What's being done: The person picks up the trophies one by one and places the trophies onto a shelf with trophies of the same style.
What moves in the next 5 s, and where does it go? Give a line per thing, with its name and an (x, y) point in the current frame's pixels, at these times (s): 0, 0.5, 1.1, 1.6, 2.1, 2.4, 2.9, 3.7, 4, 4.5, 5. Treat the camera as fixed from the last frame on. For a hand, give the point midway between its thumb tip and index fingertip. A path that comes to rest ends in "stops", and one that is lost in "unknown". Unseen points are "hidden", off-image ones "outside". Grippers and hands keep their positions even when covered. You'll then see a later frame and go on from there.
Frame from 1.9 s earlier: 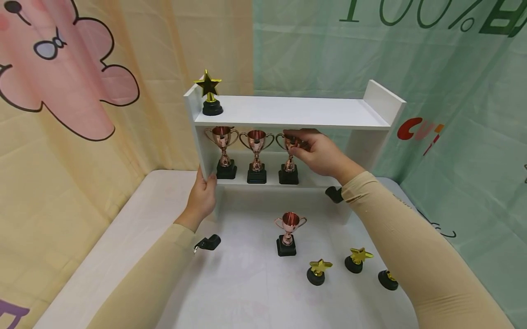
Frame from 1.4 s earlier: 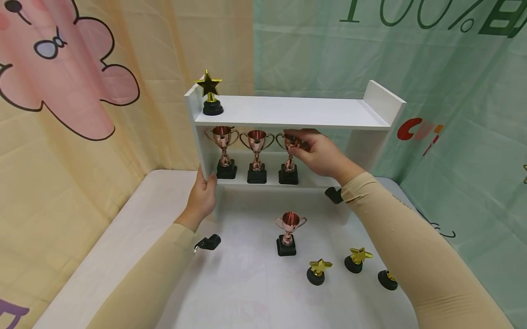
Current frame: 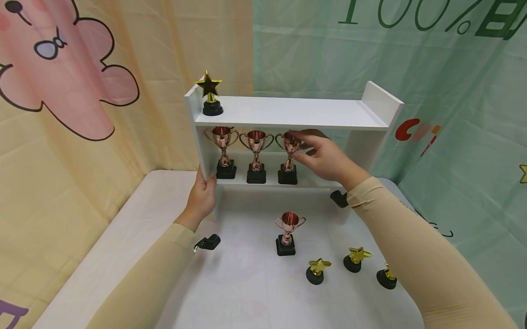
right hand: (290, 144) (294, 143) (307, 146) (311, 158) (314, 170) (315, 177) (315, 185) (311, 194) (309, 199) unknown

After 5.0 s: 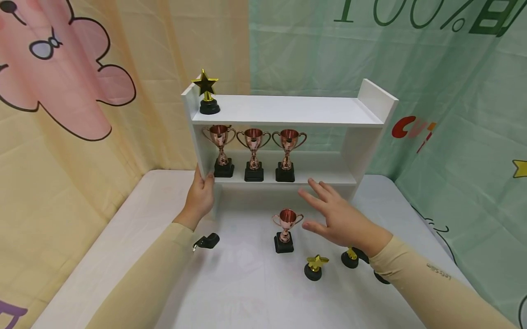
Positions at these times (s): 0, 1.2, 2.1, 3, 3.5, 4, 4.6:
right hand: (300, 209) (292, 221) (284, 224) (282, 225) (279, 224) stops

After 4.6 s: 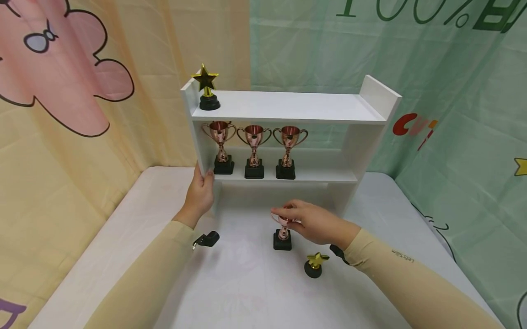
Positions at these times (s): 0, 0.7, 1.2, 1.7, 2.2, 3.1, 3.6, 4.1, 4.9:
bronze cup trophy: (284, 228) (284, 229) (283, 228) (283, 228) (284, 228) (284, 227) (286, 224) (290, 218) (297, 208)
right hand: (277, 222) (277, 222) (277, 222) (276, 221) (275, 221) (277, 218) (280, 214) (285, 207) (294, 196)

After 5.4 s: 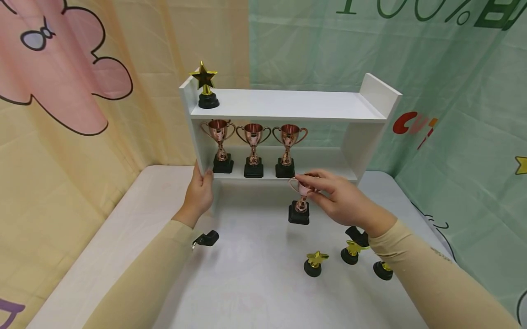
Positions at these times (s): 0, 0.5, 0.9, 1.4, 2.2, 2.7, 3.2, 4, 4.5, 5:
bronze cup trophy: (302, 200) (306, 195) (310, 191) (315, 184) (318, 168) (319, 159) (318, 155) (322, 153) stops
right hand: (299, 188) (304, 182) (308, 176) (314, 168) (319, 150) (320, 142) (319, 136) (323, 134) stops

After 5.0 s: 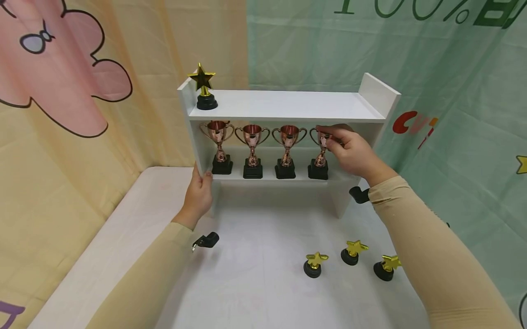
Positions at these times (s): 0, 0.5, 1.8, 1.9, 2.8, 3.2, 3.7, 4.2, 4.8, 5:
right hand: (321, 134) (321, 134) (319, 135) (319, 135) (321, 132) (324, 131) (327, 136) (332, 138) (338, 142) (342, 145)

